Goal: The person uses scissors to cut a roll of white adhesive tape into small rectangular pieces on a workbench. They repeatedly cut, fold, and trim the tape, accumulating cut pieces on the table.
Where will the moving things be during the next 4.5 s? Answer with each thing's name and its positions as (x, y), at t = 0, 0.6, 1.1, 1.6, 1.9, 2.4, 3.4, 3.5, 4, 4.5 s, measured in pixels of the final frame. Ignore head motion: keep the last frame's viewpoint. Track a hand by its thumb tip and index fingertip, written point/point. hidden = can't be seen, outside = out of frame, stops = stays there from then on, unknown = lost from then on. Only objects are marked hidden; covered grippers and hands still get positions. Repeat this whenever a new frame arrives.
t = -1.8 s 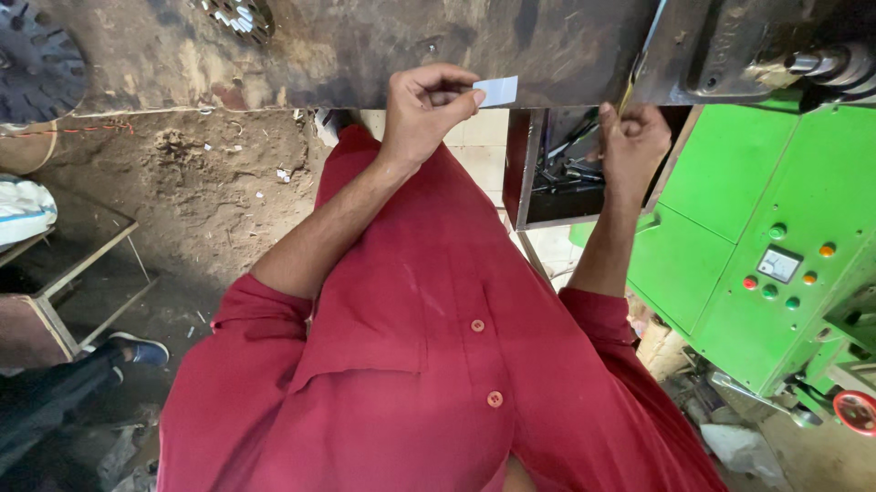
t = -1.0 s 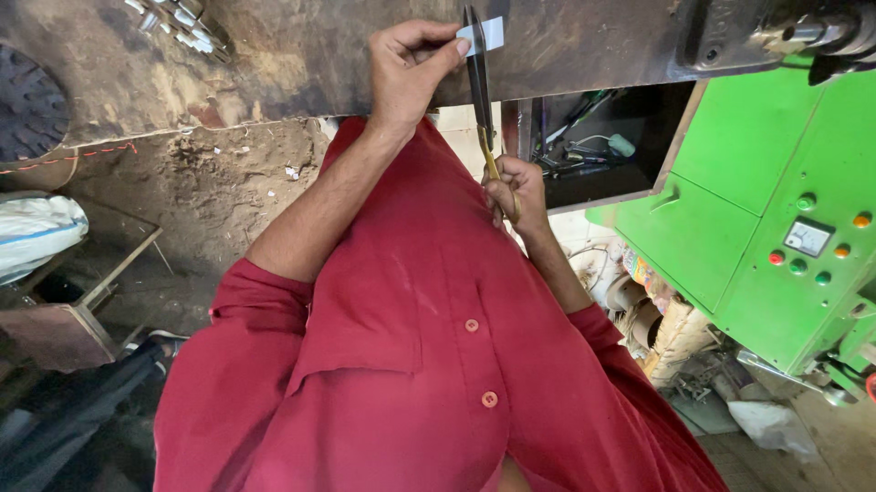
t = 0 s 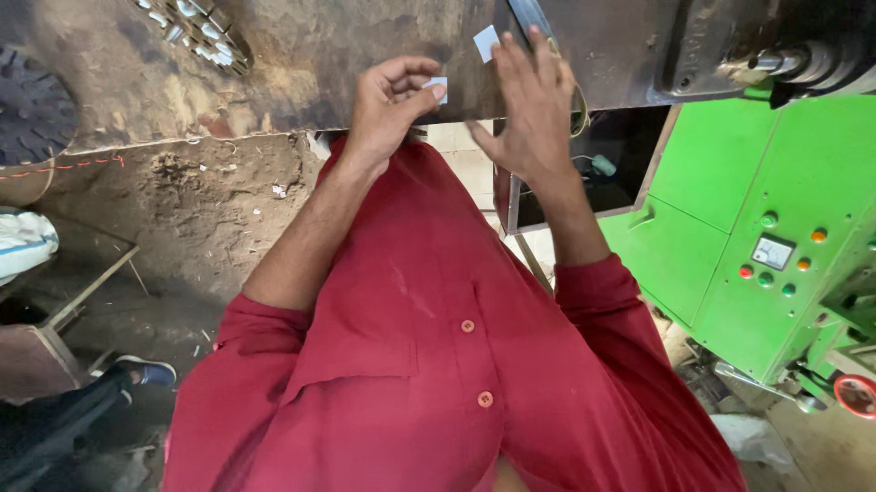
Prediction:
brass-handled scissors: (547, 44) (546, 51) (552, 51) (553, 86) (501, 139) (470, 135) (536, 39) stops
short white tape piece: (437, 90) (431, 97) (430, 95) (424, 80) (415, 69) (416, 67) (412, 91) (416, 91) (427, 95) (480, 28)
square white tape piece: (486, 42) (461, 98) (467, 93) (464, 75) (455, 57) (452, 53) (422, 57) (429, 58) (505, 7) outside
left hand: (440, 90)/(439, 70) (449, 99)/(451, 84) (458, 95)/(455, 77) (452, 77)/(450, 59) (447, 61)/(442, 44) (445, 56)/(442, 41) (423, 55)/(423, 45) (426, 56)/(424, 51) (434, 67)/(445, 61) (486, 0)/outside
right hand: (488, 120)/(502, 56) (472, 97)/(483, 66) (557, 103)/(571, 66) (540, 145)/(554, 134) (525, 198)/(499, 199) (474, 181)/(472, 194) (507, 113)/(511, 76) (471, 101)/(475, 69) (552, 41)/(546, 8) outside

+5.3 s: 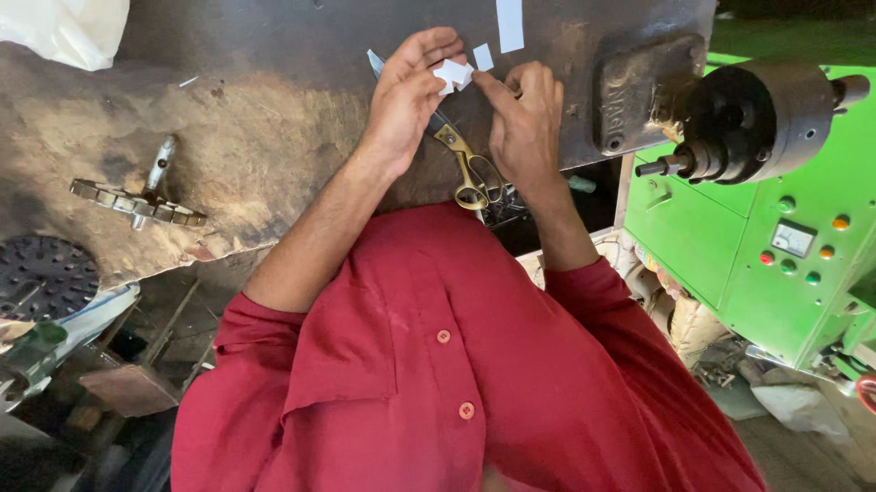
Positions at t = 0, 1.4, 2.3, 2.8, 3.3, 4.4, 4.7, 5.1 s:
square white tape piece: (457, 74) (480, 61) hidden hidden hidden hidden hidden hidden
pile of cut white tape pieces: hidden hidden (471, 61) (471, 61) (475, 69) (581, 39) (605, 32) (605, 32)
small white tape rectangle: hidden hidden (503, 96) (404, 114) (328, 156) (303, 168) (312, 173) (284, 201)
long white tape strip: (509, 25) (509, 25) (509, 25) (509, 25) (509, 25) (509, 25) (509, 25) outside
left hand: (438, 81)/(451, 35) (421, 76)/(433, 35) (460, 85)/(464, 25) (396, 104)/(398, 88) (316, 146)/(316, 134) (289, 157)/(287, 147) (298, 161)/(293, 143) (284, 199)/(277, 186)
right hand: (501, 105)/(479, 74) (507, 113)/(491, 65) (503, 102)/(509, 80) (515, 46)/(510, 25) (422, 147)/(412, 134) (600, 37)/(601, 14) outside outside

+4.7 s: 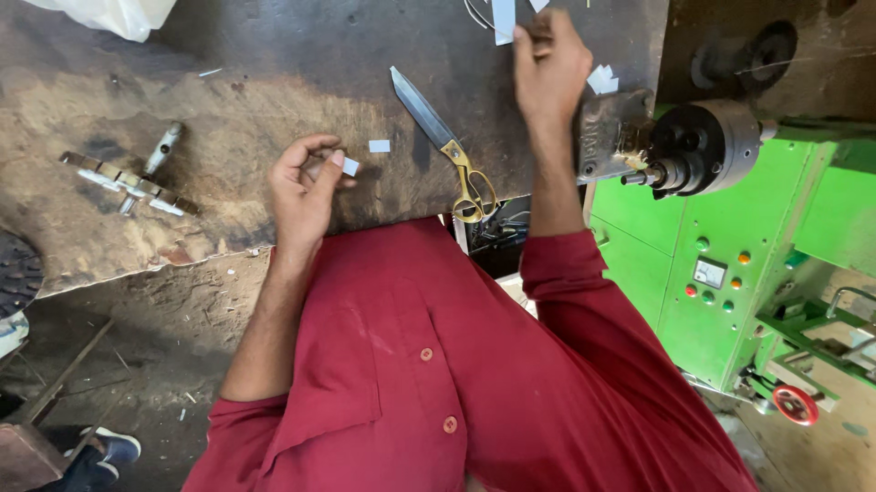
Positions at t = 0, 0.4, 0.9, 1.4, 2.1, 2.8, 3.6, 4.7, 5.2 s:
brass-handled scissors: (454, 152) (454, 152) (454, 152) (454, 152) (454, 152) (465, 166) (391, 220) (390, 210) (392, 212)
small white tape rectangle: (349, 165) (319, 188) (310, 210) hidden hidden hidden hidden hidden hidden
long white tape strip: (504, 19) (539, 22) (385, 206) (360, 246) (345, 213) (316, 226) (297, 213) (278, 227) (281, 223)
left hand: (338, 153)/(336, 137) (321, 186)/(315, 174) (310, 218)/(312, 196) (303, 263)/(297, 248) (341, 267)/(338, 253) (315, 271)/(311, 257) (299, 240)/(294, 222) (273, 236)/(265, 224) (274, 235)/(269, 219)
right hand: (522, 29)/(537, 19) (535, 30)/(540, 13) (359, 214)/(360, 206) (336, 262)/(334, 254) (352, 245)/(354, 248) (461, 248)/(456, 225) (386, 332)/(378, 298) (362, 303)/(374, 300) (360, 302)/(375, 299)

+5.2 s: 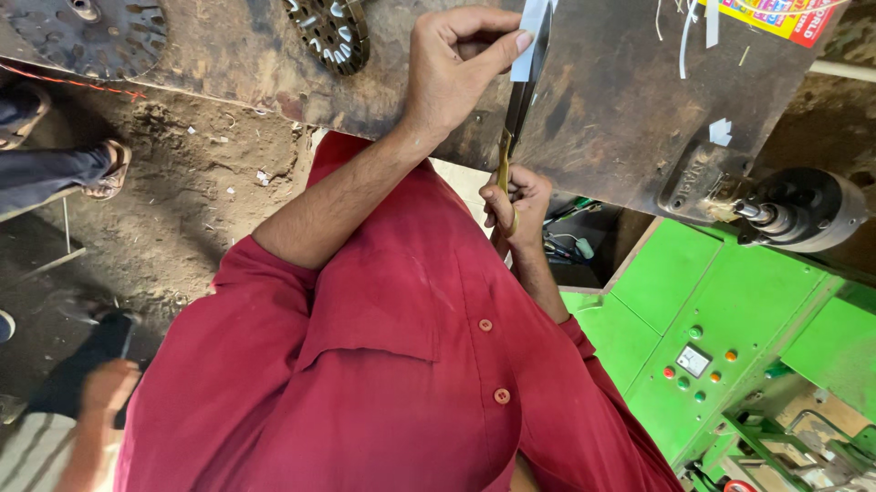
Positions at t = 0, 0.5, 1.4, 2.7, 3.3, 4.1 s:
long white tape strip: (530, 33) (541, 52) (538, 9) (535, 13) (526, 18) (521, 53)
left hand: (522, 38)/(524, 22) (528, 64)/(529, 49) (498, 94)/(520, 56) (519, 56)/(515, 27) (522, 25)/outside (518, 54)/(513, 30)

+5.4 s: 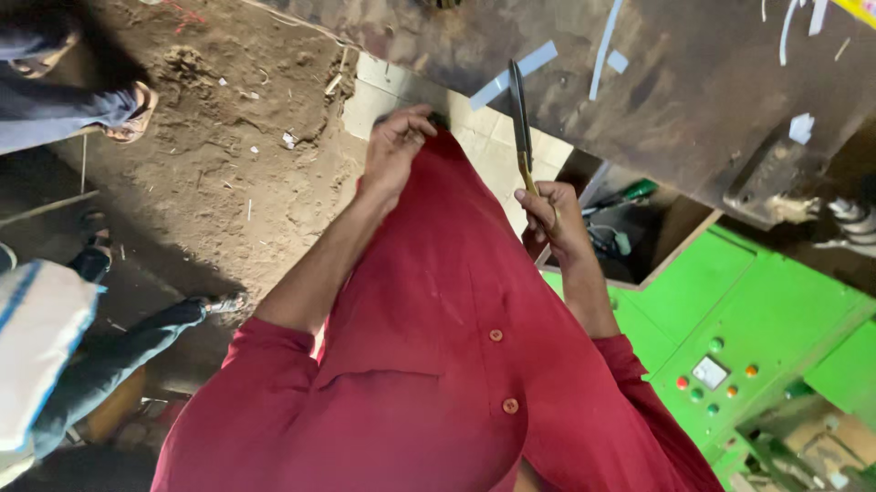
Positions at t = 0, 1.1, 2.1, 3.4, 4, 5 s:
brass-handled scissors: (524, 161) (483, 170) (477, 173) (470, 187) (490, 177) (484, 183)
long white tape strip: (513, 75) (459, 93) (456, 98) (440, 103) (457, 107) (453, 100)
left hand: (421, 142)/(431, 130) (414, 132)/(415, 118) (418, 129)/(413, 120) (410, 118)/(409, 113) (420, 105)/(414, 110) (414, 121)/(412, 110)
right hand: (517, 192)/(530, 212) (483, 203)/(497, 219) (478, 206)/(489, 221) (481, 221)/(491, 233) (487, 214)/(497, 223) (489, 213)/(501, 227)

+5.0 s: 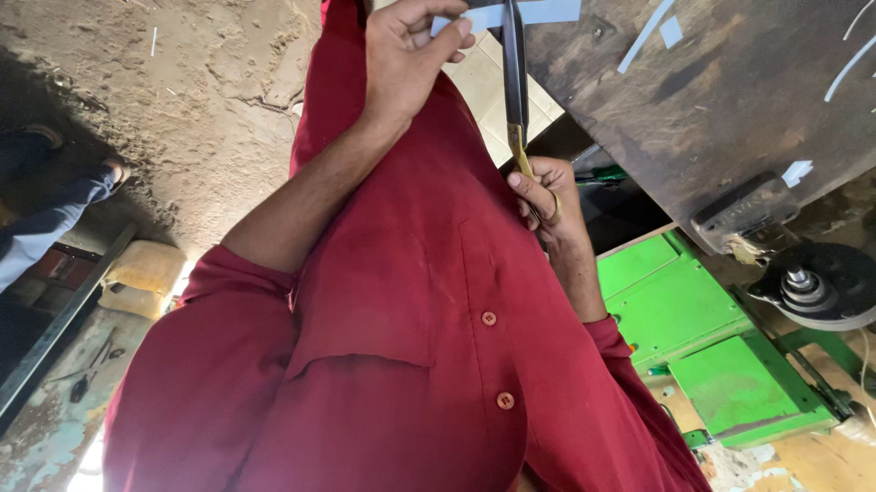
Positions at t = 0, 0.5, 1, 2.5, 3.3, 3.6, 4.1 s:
long white tape strip: (523, 12) (530, 13) (532, 14) (490, 16) (506, 13) (500, 15) (498, 18)
left hand: (463, 24)/(464, 6) (476, 25)/(474, 10) (475, 27)/(474, 13) (470, 11)/(472, 13) (442, 38)/(436, 15) (460, 37)/(460, 27) (470, 33)/(468, 19)
right hand: (511, 173)/(518, 192) (509, 174)/(521, 194) (509, 175)/(518, 193) (486, 174)/(497, 186) (514, 168)/(518, 188) stops

